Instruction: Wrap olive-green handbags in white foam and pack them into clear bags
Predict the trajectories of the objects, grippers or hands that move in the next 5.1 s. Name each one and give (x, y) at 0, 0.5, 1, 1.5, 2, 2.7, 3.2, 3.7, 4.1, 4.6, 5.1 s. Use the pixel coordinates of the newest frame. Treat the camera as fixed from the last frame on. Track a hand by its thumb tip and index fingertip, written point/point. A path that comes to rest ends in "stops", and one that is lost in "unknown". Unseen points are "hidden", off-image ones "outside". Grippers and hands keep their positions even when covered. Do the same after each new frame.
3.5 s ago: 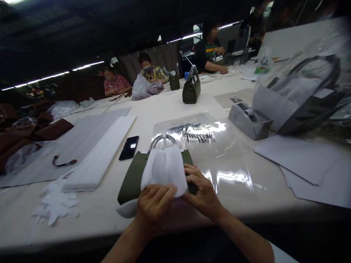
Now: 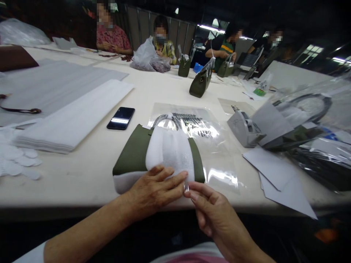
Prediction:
olive-green handbag: (156, 157) (159, 158) (160, 159) (154, 157) (158, 158) (159, 155) (155, 144) (157, 157) (166, 170) (161, 166) (157, 164)
white foam wrapping sheet: (169, 152) (170, 154) (170, 155) (165, 154) (170, 153) (172, 145) (171, 135) (171, 148) (170, 159) (162, 158) (158, 154)
left hand: (175, 191)/(182, 188) (172, 195)/(188, 190) (172, 197)/(180, 193) (171, 202)/(178, 197) (172, 195)/(172, 197) (153, 129)/(168, 123) (153, 133)/(161, 127) (127, 162)/(131, 146) (125, 191)/(123, 190) (132, 169)/(127, 172) (122, 190)/(121, 175)
right hand: (193, 190)/(191, 185) (192, 190)/(201, 197) (197, 199)/(199, 203) (201, 135)/(173, 142) (188, 188)/(181, 172) (157, 163)/(157, 142) unknown

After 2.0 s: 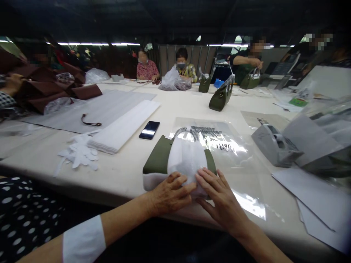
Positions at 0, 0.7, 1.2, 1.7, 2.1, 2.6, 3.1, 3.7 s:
olive-green handbag: (177, 162) (178, 160) (175, 151) (176, 161) (183, 171) (179, 167) (176, 165) (176, 165)
white foam wrapping sheet: (186, 159) (189, 152) (188, 145) (187, 154) (186, 163) (180, 161) (177, 157) (176, 158)
left hand: (187, 196)/(187, 198) (174, 138)/(187, 134) (174, 142)/(180, 137) (155, 161)/(158, 150) (152, 182)/(150, 182) (157, 168)/(154, 169) (149, 182)/(149, 170) (153, 171)/(147, 176)
right hand: (202, 192)/(195, 176) (176, 166)/(177, 149) unknown

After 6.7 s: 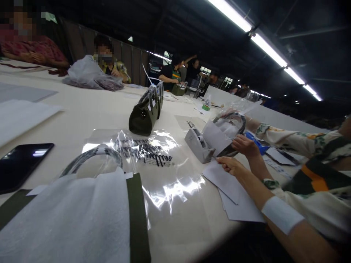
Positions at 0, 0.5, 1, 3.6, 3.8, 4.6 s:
olive-green handbag: hidden outside outside hidden (230, 184) (230, 184)
white foam wrapping sheet: hidden outside outside hidden (238, 200) (238, 200)
clear printed plastic bag: (156, 175) (156, 175) (156, 175) (133, 193) (132, 190) (132, 189)
piece of clear tape: (214, 158) (177, 203) hidden hidden hidden hidden
right hand: (216, 154)/(215, 156) (179, 224)/(171, 212) unknown

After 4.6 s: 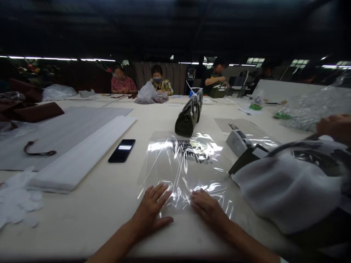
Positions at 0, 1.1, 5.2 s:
clear printed plastic bag: (184, 172) (174, 181) (164, 172)
left hand: (167, 220)/(170, 196) (138, 202)/(136, 208) (184, 177)/(183, 177)
right hand: (195, 206)/(191, 208) (214, 229)/(215, 237) (264, 170)/(245, 140)

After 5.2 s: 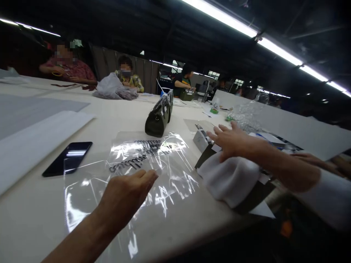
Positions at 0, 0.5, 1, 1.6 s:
olive-green handbag: (233, 175) (210, 209) (181, 253) (187, 225)
white foam wrapping sheet: (230, 178) (210, 215) outside (188, 229)
clear printed plastic bag: (129, 179) (139, 191) (139, 187) (149, 200)
left hand: (153, 180)/(152, 180) (152, 174)/(150, 175) (161, 182)/(161, 180) outside/(190, 262)

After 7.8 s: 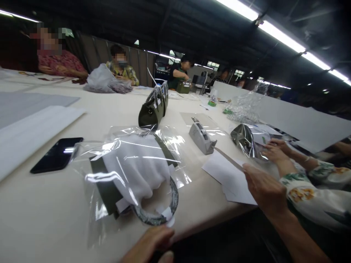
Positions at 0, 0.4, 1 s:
white card sheet: (228, 167) (203, 225) hidden

